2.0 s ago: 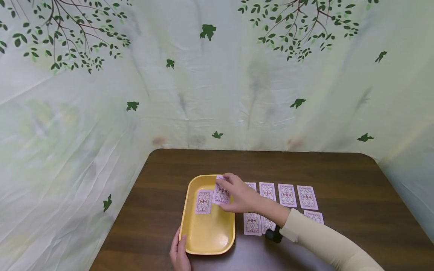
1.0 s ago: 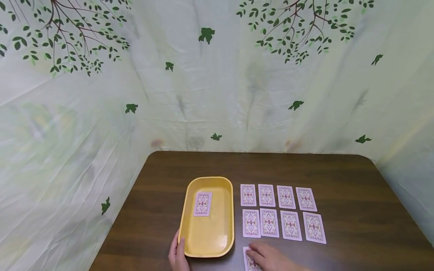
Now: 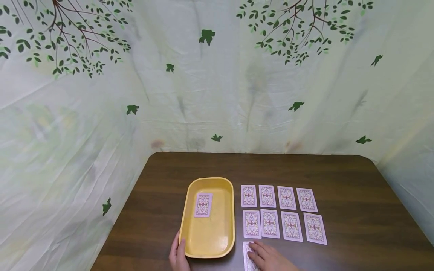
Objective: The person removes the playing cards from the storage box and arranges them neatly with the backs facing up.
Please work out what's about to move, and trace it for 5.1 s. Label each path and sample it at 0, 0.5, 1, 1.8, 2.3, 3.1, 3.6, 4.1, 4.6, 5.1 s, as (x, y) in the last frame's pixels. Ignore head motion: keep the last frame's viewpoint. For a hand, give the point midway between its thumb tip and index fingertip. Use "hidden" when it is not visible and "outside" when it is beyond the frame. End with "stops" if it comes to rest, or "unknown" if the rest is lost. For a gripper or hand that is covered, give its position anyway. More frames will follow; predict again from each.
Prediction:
right hand: (242, 264) (243, 262) (243, 262) (239, 227) (215, 201) (195, 214) (195, 213) (195, 208) stops

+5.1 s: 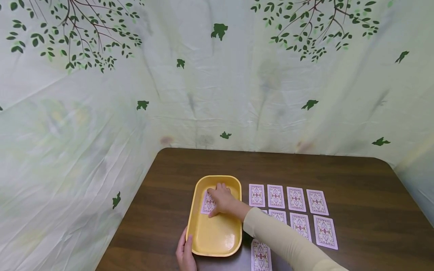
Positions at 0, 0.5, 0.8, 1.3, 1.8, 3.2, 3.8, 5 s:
pink-backed playing card: (209, 202) (209, 202) (209, 202) (209, 202) (210, 202) (225, 195) (259, 215) (289, 264)
right hand: (202, 204) (202, 205) (202, 204) (201, 205) (201, 206) (212, 198) (244, 218) (276, 268)

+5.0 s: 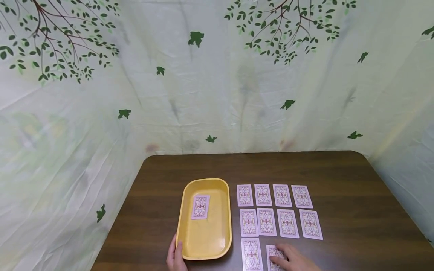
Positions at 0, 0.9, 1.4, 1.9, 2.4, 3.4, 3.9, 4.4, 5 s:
right hand: (264, 265) (261, 260) (261, 259) (261, 260) (261, 255) (216, 197) (196, 205) (190, 210) (190, 212)

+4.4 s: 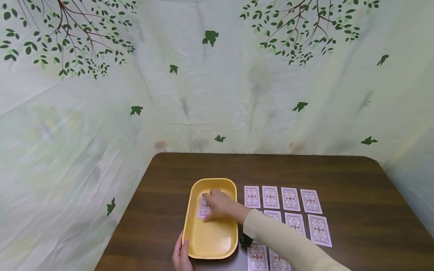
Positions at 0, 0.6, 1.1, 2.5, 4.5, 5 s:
pink-backed playing card: (205, 206) (205, 207) (206, 206) (205, 206) (307, 249) (311, 267)
right hand: (198, 208) (198, 210) (197, 206) (196, 213) (290, 247) (295, 267)

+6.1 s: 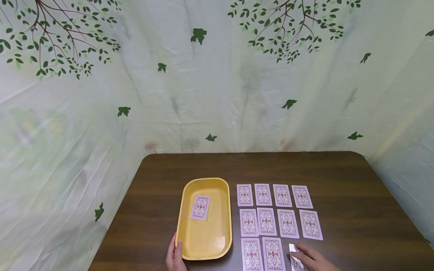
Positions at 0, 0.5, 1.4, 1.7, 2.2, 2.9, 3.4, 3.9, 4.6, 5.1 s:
pink-backed playing card: (300, 259) (299, 255) (298, 252) (298, 253) (296, 242) stops
right hand: (287, 264) (287, 261) (286, 260) (286, 260) (282, 217) (210, 196) (193, 213) (193, 216) (193, 211) (191, 208)

